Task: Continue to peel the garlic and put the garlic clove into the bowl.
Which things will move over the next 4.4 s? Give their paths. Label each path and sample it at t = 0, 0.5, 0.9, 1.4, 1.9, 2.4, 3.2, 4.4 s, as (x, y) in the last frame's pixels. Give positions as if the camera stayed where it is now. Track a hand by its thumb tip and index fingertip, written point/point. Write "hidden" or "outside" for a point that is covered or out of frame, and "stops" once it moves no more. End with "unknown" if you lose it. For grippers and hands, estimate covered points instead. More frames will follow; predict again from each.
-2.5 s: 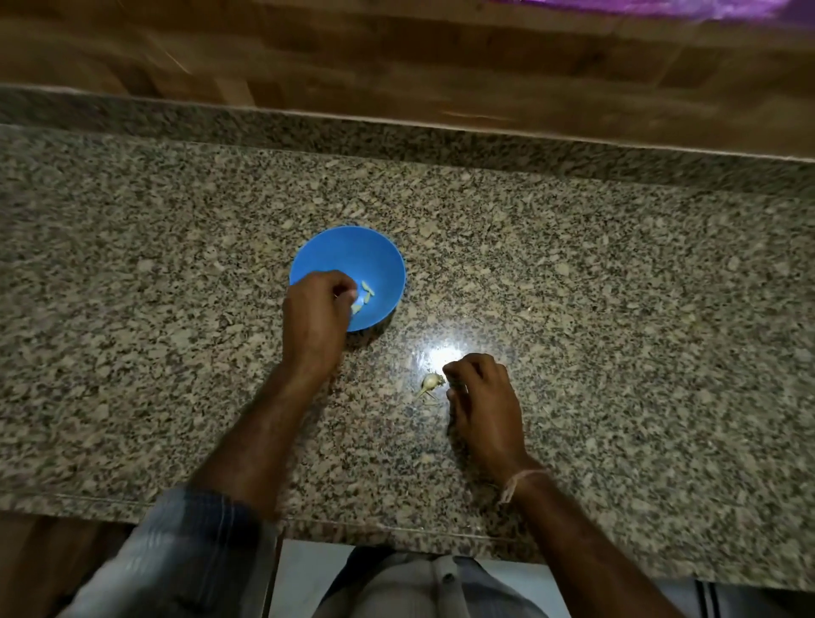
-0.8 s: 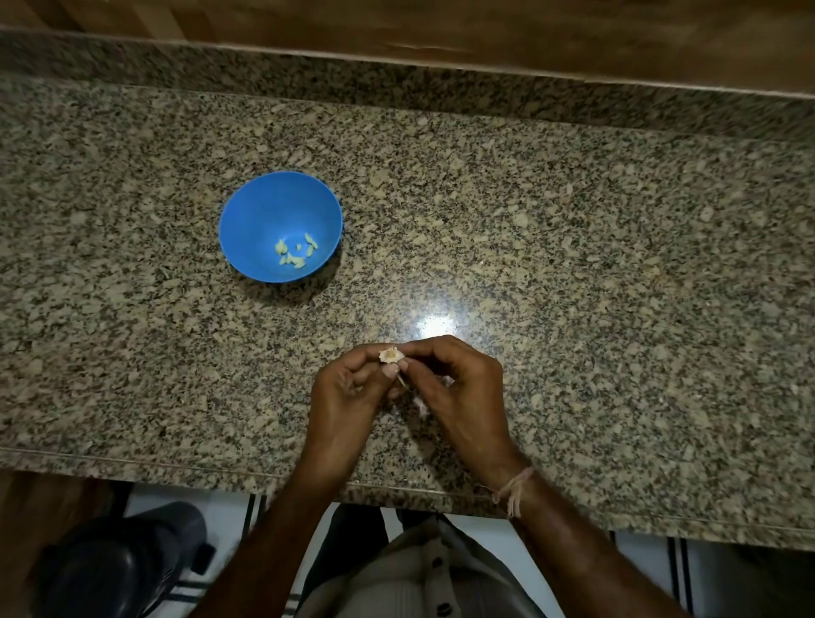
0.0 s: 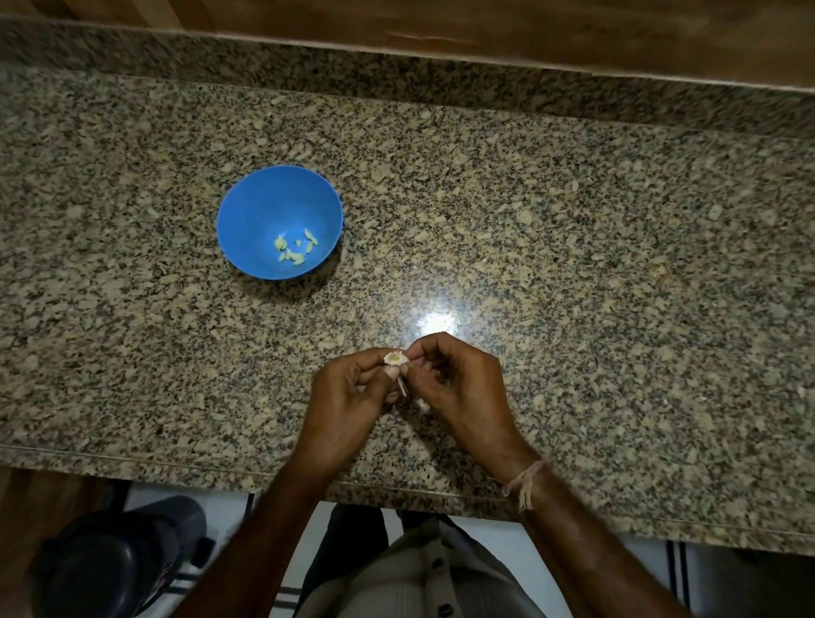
small garlic bulb with stem: (395, 361) (398, 363) (394, 355) (373, 323) stops
small garlic clove: hidden hidden hidden hidden (413, 397) (400, 410) (398, 413) (383, 394)
left hand: (391, 366)/(409, 350) (395, 366)/(407, 352) (391, 349)/(398, 350) (391, 380)/(375, 360) (404, 392)/(408, 391) (399, 405)/(403, 421) (387, 409)/(390, 439) (379, 384)/(381, 403)
right hand: (410, 369)/(409, 361) (407, 373)/(410, 365) (404, 352)/(410, 350) (429, 399)/(428, 399) (415, 397)/(419, 399) (406, 410)/(408, 411) (406, 400)/(408, 424) (386, 392)/(384, 395)

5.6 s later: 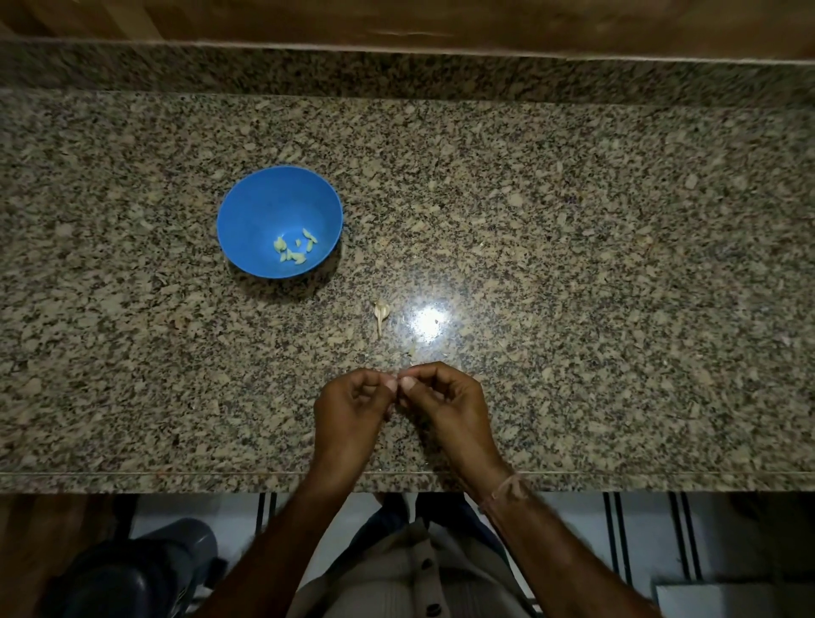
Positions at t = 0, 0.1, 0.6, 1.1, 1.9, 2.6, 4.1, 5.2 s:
left hand: (392, 379)/(398, 383) (390, 381)/(397, 385) (379, 352)/(370, 336) (388, 379)/(390, 376) (395, 389)/(403, 396) (388, 382)/(394, 400) (395, 384)/(394, 388) (402, 388)/(409, 394)
right hand: (407, 382)/(402, 379) (402, 383)/(401, 382) (414, 367)/(407, 363) (390, 374)/(385, 365) (410, 389)/(405, 385) (409, 385)/(404, 385) (406, 381)/(400, 376) (421, 387)/(418, 382)

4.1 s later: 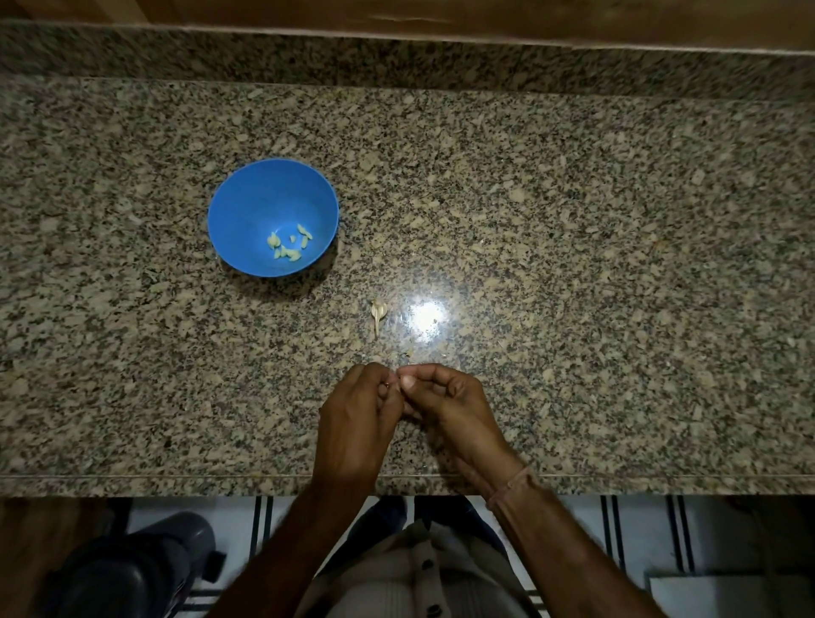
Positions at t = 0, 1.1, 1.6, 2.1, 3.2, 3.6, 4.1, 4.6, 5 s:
small garlic clove: (397, 378) (408, 392) (405, 395) (400, 386) (400, 382) (403, 384) (398, 379) (401, 380) hidden
left hand: (392, 387)/(392, 390) (400, 390)/(407, 396) (393, 388)/(401, 398) (394, 383)/(406, 391) (398, 382)/(402, 395) (386, 377)/(381, 390) (390, 375)/(400, 385) (398, 379)/(398, 375) (341, 365)/(332, 350)
right hand: (404, 383)/(398, 378) (419, 389)/(416, 385) (408, 389)/(406, 386) (403, 389)/(400, 381) (400, 388)/(392, 378) (406, 387)/(400, 381) (408, 387)/(401, 373) (405, 378)/(404, 380) (407, 365)/(404, 329)

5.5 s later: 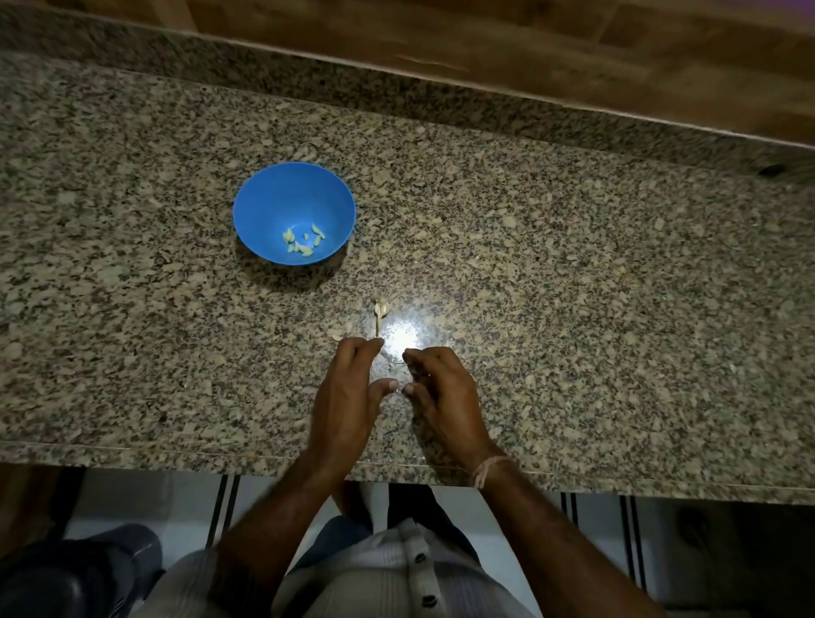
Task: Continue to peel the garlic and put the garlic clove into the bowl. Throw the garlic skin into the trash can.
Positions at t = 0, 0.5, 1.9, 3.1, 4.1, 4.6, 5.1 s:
left hand: (394, 377)/(380, 340) (361, 373)/(368, 381) outside outside outside outside (240, 416)/(231, 386)
right hand: (417, 375)/(412, 356) (393, 397)/(410, 353) outside outside outside outside (302, 393)/(296, 372)

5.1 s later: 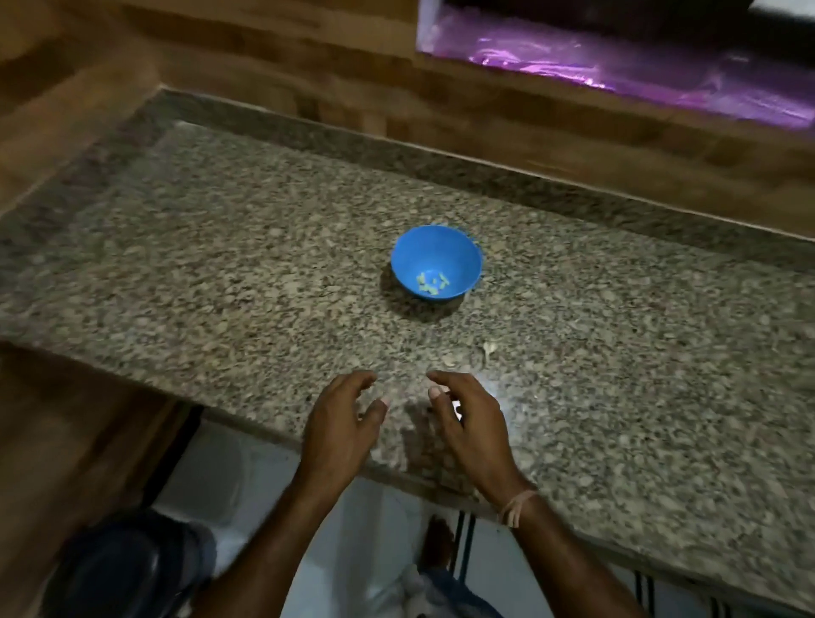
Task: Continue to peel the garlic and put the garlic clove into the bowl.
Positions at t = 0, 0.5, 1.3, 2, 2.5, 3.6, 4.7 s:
small garlic bulb with stem: (488, 349) (488, 349) (487, 346) (513, 362) (536, 367) (515, 385) (507, 386)
left hand: (380, 399)/(376, 375) (441, 368)/(451, 364) (482, 341)/(492, 330) (516, 362)/(513, 343) (538, 371)/(540, 356) (515, 392)/(521, 378) (505, 389)/(509, 381)
right hand: (436, 387)/(427, 374) (502, 384)/(501, 360) (508, 356)/(510, 342) (527, 361)/(528, 354) (543, 371)/(549, 367) (525, 382)/(525, 388) (517, 381)/(519, 395)

